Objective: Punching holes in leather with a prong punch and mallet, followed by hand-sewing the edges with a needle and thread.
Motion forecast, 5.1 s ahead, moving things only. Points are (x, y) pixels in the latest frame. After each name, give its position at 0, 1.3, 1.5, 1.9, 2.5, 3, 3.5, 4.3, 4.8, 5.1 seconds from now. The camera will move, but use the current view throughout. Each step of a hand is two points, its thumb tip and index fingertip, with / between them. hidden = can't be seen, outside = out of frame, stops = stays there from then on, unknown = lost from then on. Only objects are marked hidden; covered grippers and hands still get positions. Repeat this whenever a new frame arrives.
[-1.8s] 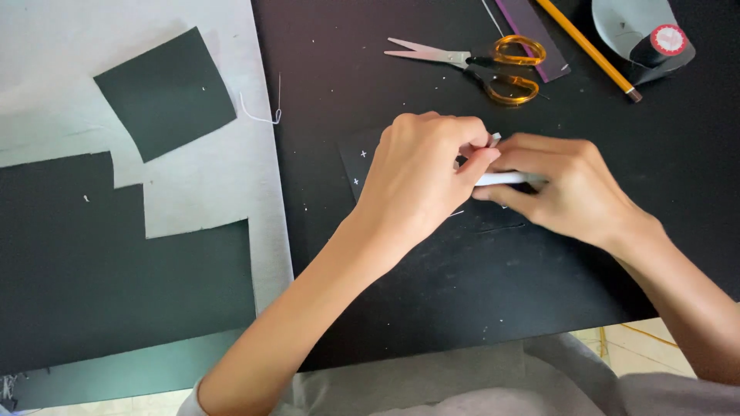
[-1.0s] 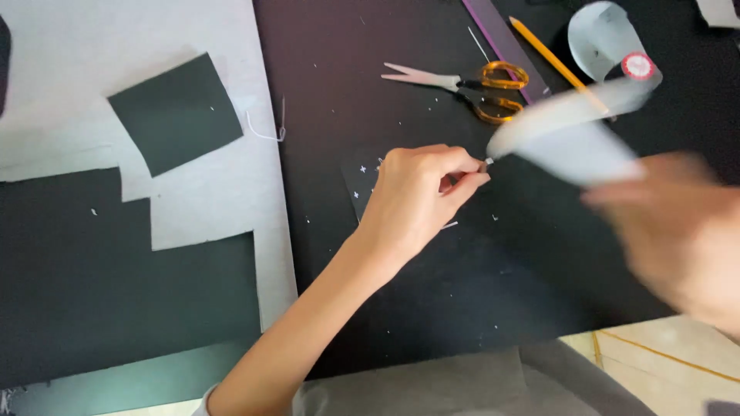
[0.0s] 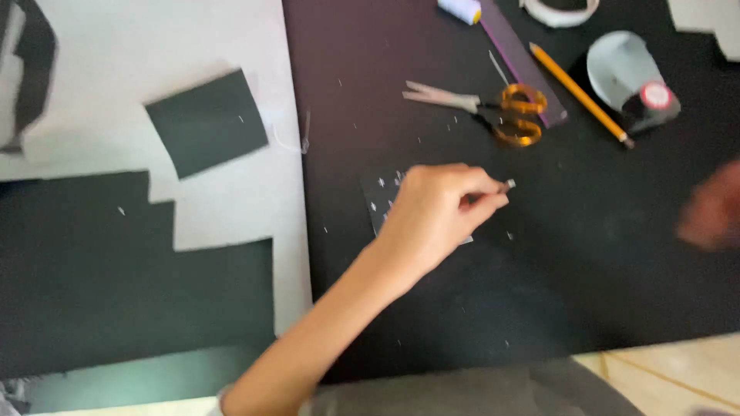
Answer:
white mallet: hidden (481, 186) (481, 186) (479, 190) (471, 196) (472, 198) (487, 204) (629, 130) (669, 127) (626, 146)
metal prong punch: (502, 190) (481, 167) (477, 167) (475, 169) (474, 174) (482, 176) (489, 173) (496, 178) stops
left hand: (499, 201)/(497, 201) (437, 229)/(448, 219) (438, 232)/(447, 220) (437, 232)/(448, 220) (442, 224)/(444, 220) (437, 227)/(440, 224) (497, 171)/(489, 171) (496, 189)/(495, 186) stops
right hand: (682, 209)/(682, 231) (474, 198)/(475, 198) (474, 197)/(474, 195) (470, 201)/(471, 197) (471, 199)/(477, 198) (474, 197)/(481, 204) (486, 200)/(472, 195) (659, 188)/(634, 188) (677, 213)/(667, 230) (673, 245)/(635, 236)

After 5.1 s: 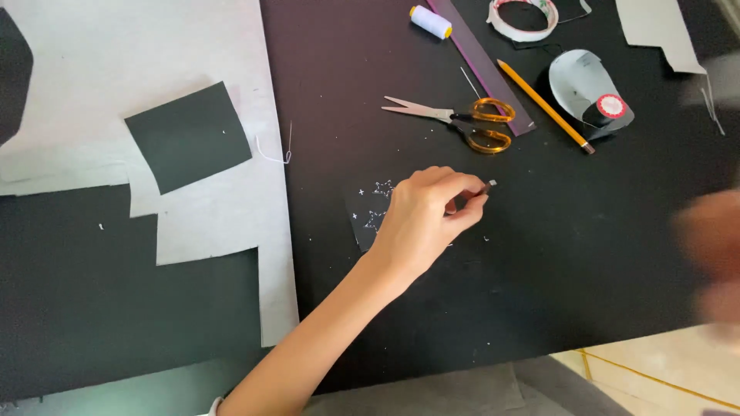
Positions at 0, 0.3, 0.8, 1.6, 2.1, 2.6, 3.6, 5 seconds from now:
white mallet: (599, 160) (570, 174) (569, 181) (490, 189) (483, 194) (478, 199) (473, 210) (693, 132)
metal prong punch: (484, 190) (485, 193) (479, 200) (491, 162) (479, 177) (476, 181) (477, 190) (492, 192)
left hand: (482, 200)/(482, 202) (483, 202)/(485, 201) (478, 205)/(478, 211) (435, 238)/(445, 226) (430, 239)/(444, 224) (433, 241)/(445, 223) (427, 188)/(442, 172) (492, 202)/(493, 198)
right hand: (647, 252)/(613, 244) (674, 224)/(658, 250) (599, 236)/(599, 259) (472, 203)/(469, 195) (473, 206)/(476, 207) (472, 210)/(474, 210) (474, 207)/(465, 207) (646, 243)/(621, 250)

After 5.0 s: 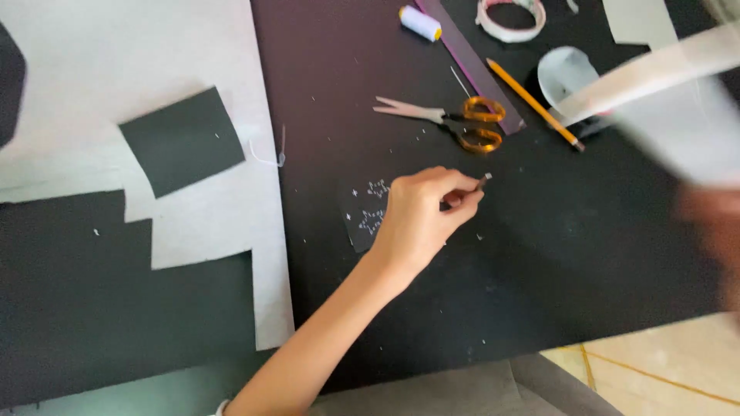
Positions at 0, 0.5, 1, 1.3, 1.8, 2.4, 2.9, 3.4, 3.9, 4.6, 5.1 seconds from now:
white mallet: (676, 121) (631, 141) (585, 161) (556, 173) (492, 168) (466, 168) (454, 185) (450, 190) (446, 195) (454, 198) (479, 222)
metal prong punch: (479, 185) (482, 186) (477, 183) (478, 182) (465, 195) (487, 164) (474, 174) (470, 177) (467, 181) (477, 182) (485, 172)
left hand: (479, 195)/(479, 191) (477, 199)/(477, 197) (476, 198)/(476, 200) (476, 202)/(479, 194) (446, 207)/(445, 217) (431, 240)/(440, 221) (430, 237)/(441, 219) (428, 239)/(440, 219) (428, 240)/(439, 218) (441, 215)/(438, 213) (490, 177)/(480, 185)
right hand: (634, 232)/(611, 239) (691, 215)/(652, 232) (609, 242)/(595, 238) (626, 218)/(606, 229) (458, 206)/(463, 193) (469, 195)/(469, 196) (463, 202)/(463, 201) (461, 205)/(459, 199) (461, 205)/(463, 198) (464, 204)/(453, 200) (487, 238)/(484, 210)

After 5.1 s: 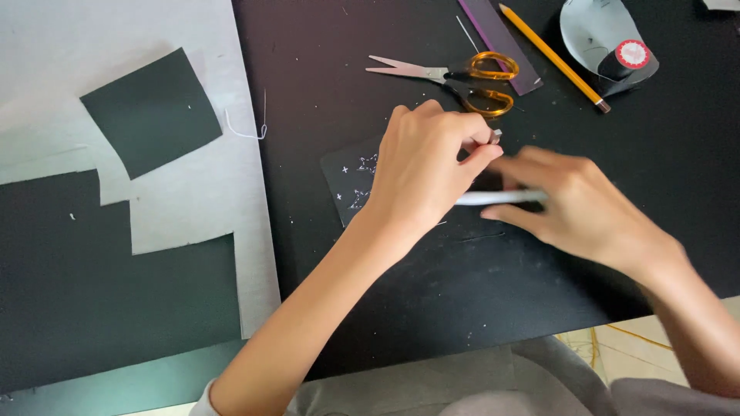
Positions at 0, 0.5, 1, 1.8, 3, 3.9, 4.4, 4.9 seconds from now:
white mallet: (483, 199) (632, 118) (682, 50) (681, 91) (487, 131) (500, 126) (495, 135) (493, 132)
metal prong punch: (491, 142) (492, 149) (489, 153) (486, 149) (462, 150) (475, 150) stops
left hand: (497, 148)/(485, 158) (496, 161)/(492, 157) (493, 161)/(491, 153) (490, 163)/(489, 162) (447, 215)/(450, 195) (432, 207)/(444, 193) stops
right hand: (491, 217)/(490, 185) (664, 175)/(633, 183) (649, 185)/(639, 182) (611, 197)/(603, 224) (472, 177)/(466, 165) (476, 170)/(478, 169) stops

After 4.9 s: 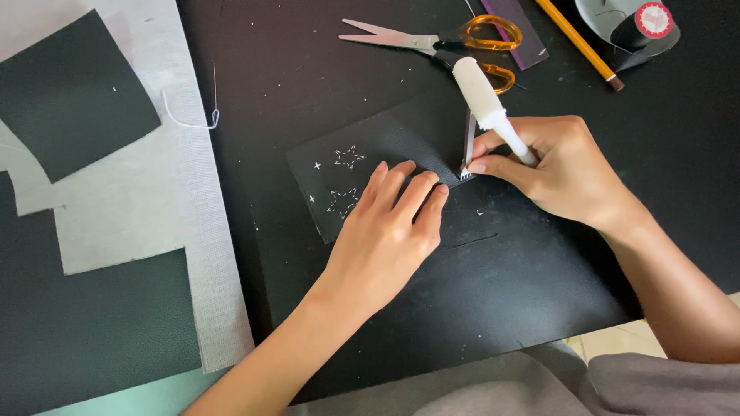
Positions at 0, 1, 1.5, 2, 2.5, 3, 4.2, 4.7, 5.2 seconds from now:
white mallet: (495, 117) (460, 144) (458, 151) (458, 150) (458, 151) (461, 154) (649, 68) (491, 112) (474, 105)
metal prong punch: (468, 141) (473, 130) (470, 136) (469, 136) (469, 136) (478, 135) (501, 147) (483, 166) (479, 145)
left hand: (423, 208)/(437, 190) (426, 207)/(438, 188) (426, 208)/(438, 188) (427, 210)/(439, 188) (427, 209)/(438, 188) (440, 211)/(434, 204) (500, 158)/(503, 155) (458, 192)/(449, 192) (449, 225)/(450, 186)
right hand: (472, 165)/(473, 162) (470, 164)/(471, 156) (469, 167)/(470, 158) (469, 167)/(473, 156) (468, 166)/(470, 158) (473, 167)/(475, 159) (581, 148)/(574, 128) (485, 157)/(490, 132) (472, 144)/(478, 138)

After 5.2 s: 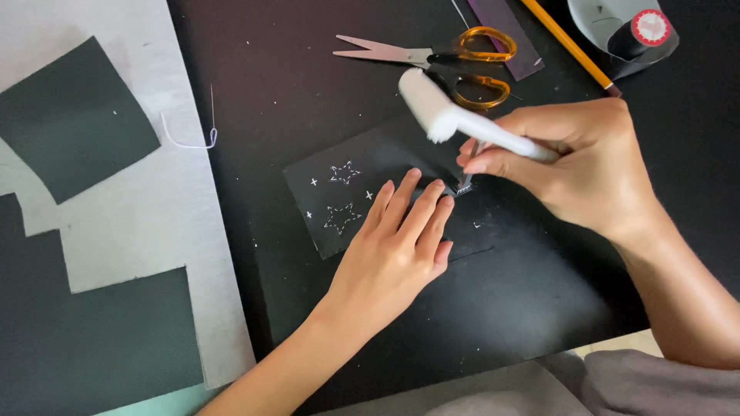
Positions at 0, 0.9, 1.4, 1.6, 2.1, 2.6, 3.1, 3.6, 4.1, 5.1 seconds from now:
white mallet: (466, 122) (491, 133) (470, 141) (493, 137) (491, 129) (618, 100) (548, 132) (600, 114) outside (669, 55)
metal prong punch: (472, 162) (488, 163) (475, 174) (480, 175) (484, 165) (485, 169) (479, 171) (481, 176) (482, 163) (479, 155)
left hand: (447, 238)/(446, 199) (478, 185)/(474, 161) (442, 196)/(458, 177) (439, 198)/(459, 178) (478, 187)/(475, 174) (474, 184)/(472, 184) (471, 181)/(472, 183) (470, 187)/(470, 187) (469, 186)/(473, 181) (459, 190)/(464, 166)
right hand: (464, 161)/(471, 155) (477, 168)/(480, 165) (475, 181)/(473, 169) (477, 179)/(479, 169) (479, 170)/(481, 165) (682, 158)/(637, 164) (663, 172)/(650, 176) (661, 189)/(650, 190) outside/(725, 259) (676, 148)/(655, 156)

